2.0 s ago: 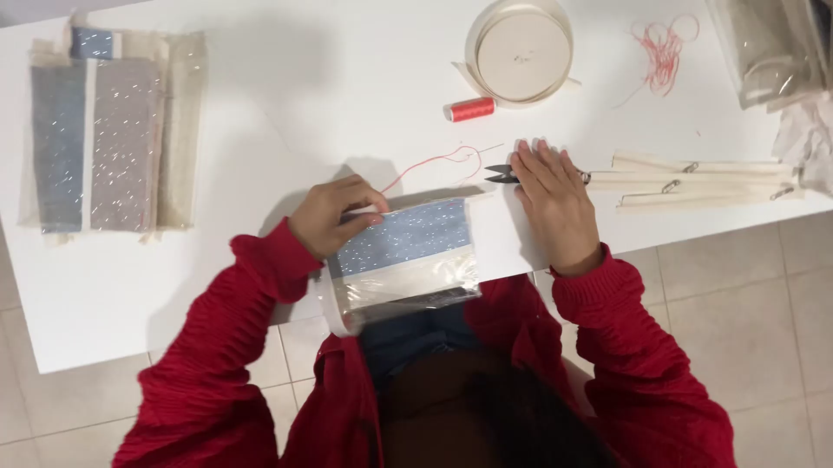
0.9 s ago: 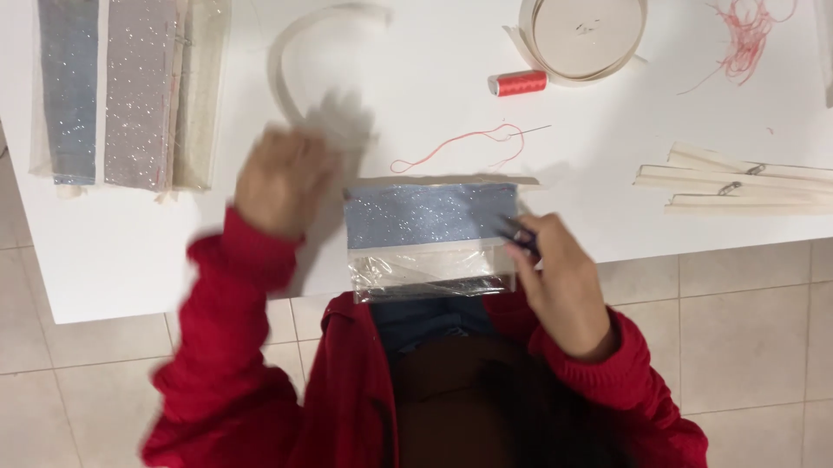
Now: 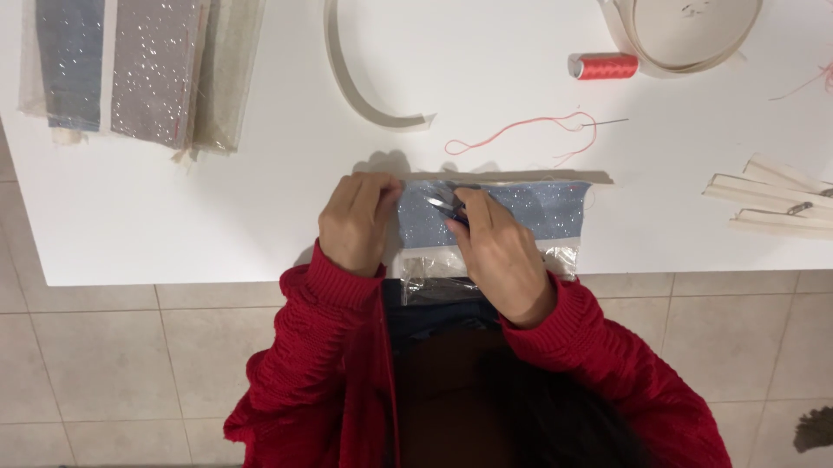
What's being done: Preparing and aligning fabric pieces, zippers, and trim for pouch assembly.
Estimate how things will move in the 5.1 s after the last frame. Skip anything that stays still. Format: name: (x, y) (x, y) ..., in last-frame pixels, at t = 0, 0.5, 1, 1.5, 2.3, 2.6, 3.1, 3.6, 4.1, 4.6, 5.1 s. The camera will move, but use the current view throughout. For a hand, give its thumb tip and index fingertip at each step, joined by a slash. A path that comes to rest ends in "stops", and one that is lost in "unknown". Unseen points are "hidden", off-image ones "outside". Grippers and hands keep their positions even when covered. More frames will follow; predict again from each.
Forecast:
black thread snips: (450, 208) (427, 204) (423, 200) (527, 214) (676, 280) (684, 272) (559, 210) (565, 205) (564, 204) (566, 195) (559, 201)
left hand: (394, 186)/(398, 188) (394, 188)/(396, 188) (398, 187)/(399, 186) (315, 165)/(318, 163) (751, 66)/(773, 63) (690, 95)/(702, 98) (533, 185)/(532, 180) (538, 174)/(537, 171) stops
right hand: (447, 219)/(455, 194) (425, 217)/(436, 207) (425, 210)/(435, 205) (509, 219)/(524, 207) (656, 277)/(677, 269) (663, 271)/(687, 265) (545, 218)/(562, 207) (549, 208)/(567, 200) (548, 206)/(566, 197) (557, 201)/(566, 193) (546, 206)/(563, 194)

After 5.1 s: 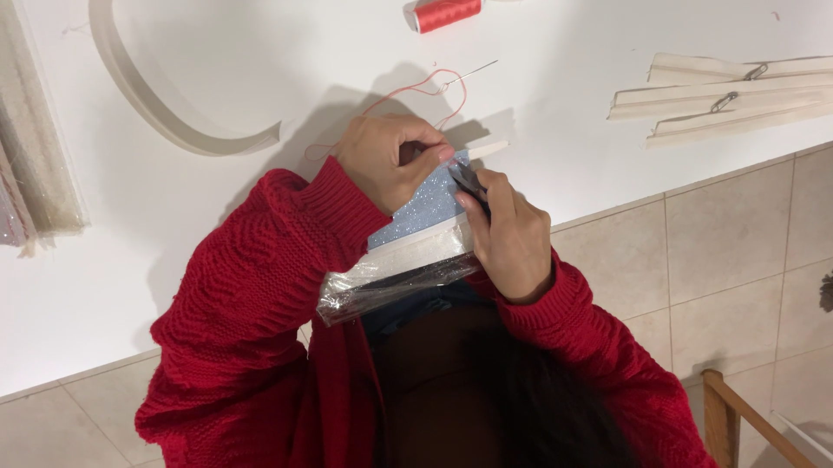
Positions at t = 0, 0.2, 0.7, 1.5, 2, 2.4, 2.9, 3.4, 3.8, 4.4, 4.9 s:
black thread snips: (470, 183) (470, 184) (491, 172) (504, 162) (457, 205) (451, 198) (451, 197) (452, 196) (454, 188) (555, 175) (492, 172)
left hand: (444, 154)/(444, 151) (442, 154)/(444, 152) (440, 152)/(441, 152) (440, 150)/(441, 148) (409, 174)/(410, 173) (414, 170)/(410, 173) (414, 171)/(413, 173) (416, 169)/(417, 170) (417, 169)/(416, 170) (415, 162)/(415, 161) (436, 163)/(435, 166)
right hand: (456, 193)/(473, 175) (458, 192)/(473, 175) (470, 182)/(485, 166) (482, 171)/(501, 157) (440, 208)/(455, 192) (437, 207)/(452, 190) (434, 206)/(449, 191) (435, 204)/(450, 190) (441, 196)/(456, 182) (510, 159)/(535, 151) (465, 162)/(472, 160)

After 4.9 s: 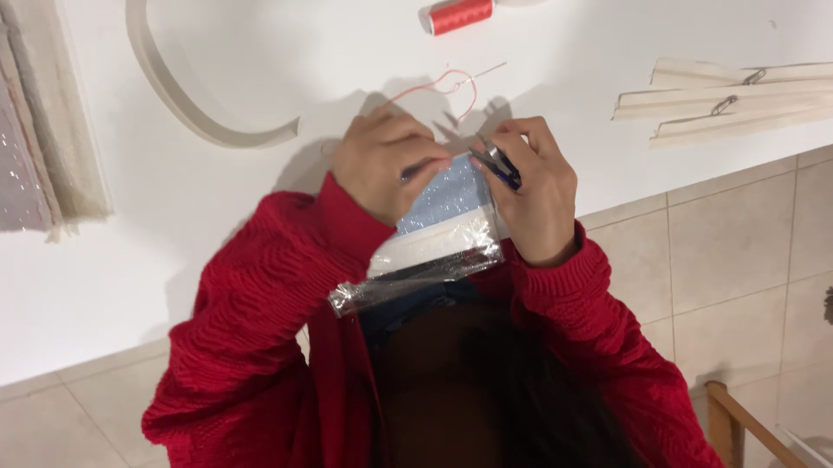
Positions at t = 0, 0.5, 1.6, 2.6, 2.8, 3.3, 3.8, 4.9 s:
blue glitter fabric and clear vinyl pouch: (419, 231) (416, 237) (407, 241) (420, 213) (420, 214) (420, 225) (393, 315) (420, 374)
black thread snips: (501, 166) (495, 169) (534, 239) (561, 141) (565, 126) (563, 157) (512, 287) outside
left hand: (446, 159)/(445, 161) (424, 235)/(418, 228) (316, 308)/(316, 307) (400, 174)/(396, 163) (408, 179)/(412, 170) (411, 195)/(416, 186) (445, 326)/(420, 312) (308, 427)/(324, 411)
right hand: (475, 155)/(482, 154) (472, 159)/(476, 160) (468, 255)/(460, 199) outside (536, 126)/(532, 98) (517, 158)/(520, 160) (454, 313)/(455, 308) outside

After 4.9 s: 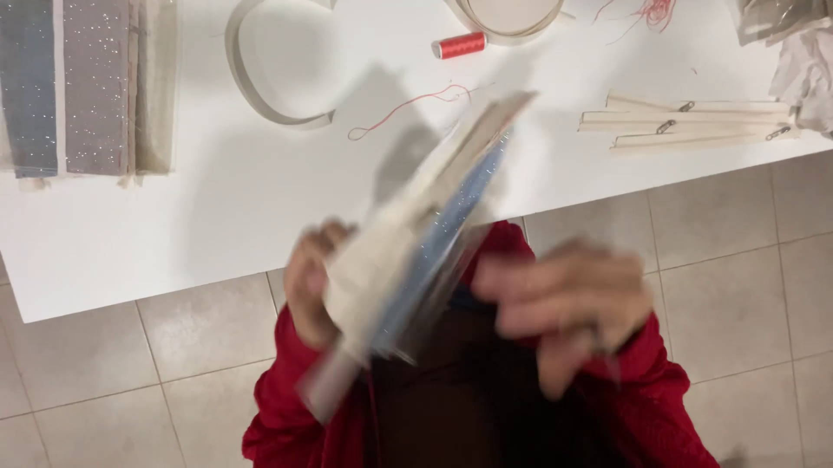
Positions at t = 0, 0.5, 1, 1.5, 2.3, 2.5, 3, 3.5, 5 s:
blue glitter fabric and clear vinyl pouch: (416, 247) (403, 223) (418, 218) (429, 210) (418, 204) (422, 203) (417, 201) (426, 199) (420, 221)
black thread snips: (601, 346) (506, 167) (501, 159) (516, 149) (374, 204) (372, 202) (379, 205) (382, 205) (502, 157)
left hand: (322, 277)/(335, 275) (298, 185)/(308, 179) (445, 159)/(446, 151) (349, 203)/(350, 182) (337, 208)/(334, 207) (339, 198)/(333, 203) (325, 192)/(329, 202) (350, 194)/(358, 201) (330, 206)/(339, 214)
right hand: (544, 375)/(511, 325) (470, 179)/(477, 163) (470, 169)/(475, 159) (482, 156)/(487, 146) (381, 196)/(350, 183) (370, 198)/(348, 183) (375, 200)/(353, 187) (380, 202)/(365, 197) (465, 158)/(462, 162)

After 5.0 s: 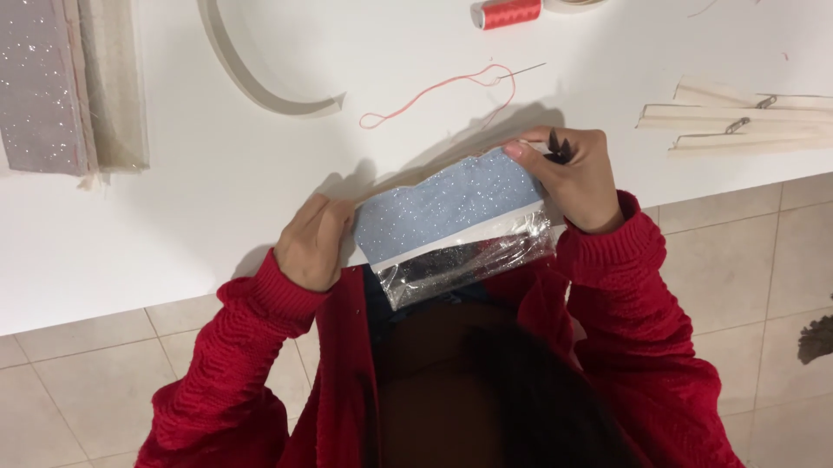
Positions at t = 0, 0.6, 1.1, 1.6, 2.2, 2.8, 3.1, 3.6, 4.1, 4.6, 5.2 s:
blue glitter fabric and clear vinyl pouch: (453, 226) (438, 212) (438, 198) (437, 200) (436, 202) (440, 201) stops
black thread snips: (558, 149) (516, 258) (500, 213) (493, 213) (493, 211) (491, 211) (496, 211) (496, 211) (495, 209) (494, 212) (537, 218)
left hand: (346, 208)/(356, 214) (479, 193)/(480, 194) (471, 191)/(477, 202) (468, 191)/(483, 193) (479, 181)/(479, 192) (477, 185)/(483, 191) (482, 186)/(486, 191) (482, 185)/(481, 195) (481, 185)/(481, 194) (481, 184)/(481, 194) (482, 185)/(489, 188)
right hand: (511, 146)/(507, 149) (486, 238)/(480, 234) (513, 193)/(517, 184) (542, 175)/(531, 199) (543, 177)/(531, 200) (538, 177)/(528, 200) (520, 184)/(532, 203) (526, 181)/(527, 203) (538, 180)/(527, 201) (520, 192)/(521, 203) (532, 231)/(531, 220)

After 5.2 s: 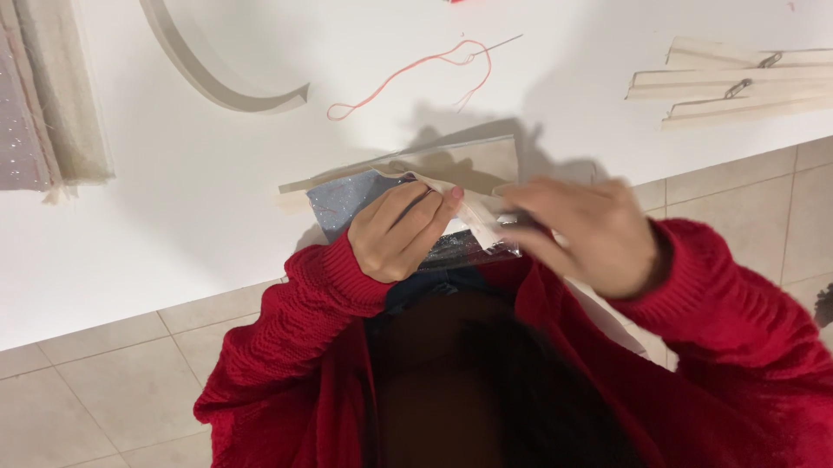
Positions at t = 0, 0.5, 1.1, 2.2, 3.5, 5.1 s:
blue glitter fabric and clear vinyl pouch: (419, 205) (414, 213) (414, 213) (411, 230) (401, 234) (422, 205)
black thread snips: (517, 218) (522, 270) (530, 360) (492, 226) (482, 230) hidden
left hand: (456, 189)/(463, 192) (452, 181)/(475, 170) (451, 202)/(460, 188) (292, 209)/(293, 207) (282, 231)/(284, 236) (432, 262)/(439, 185)

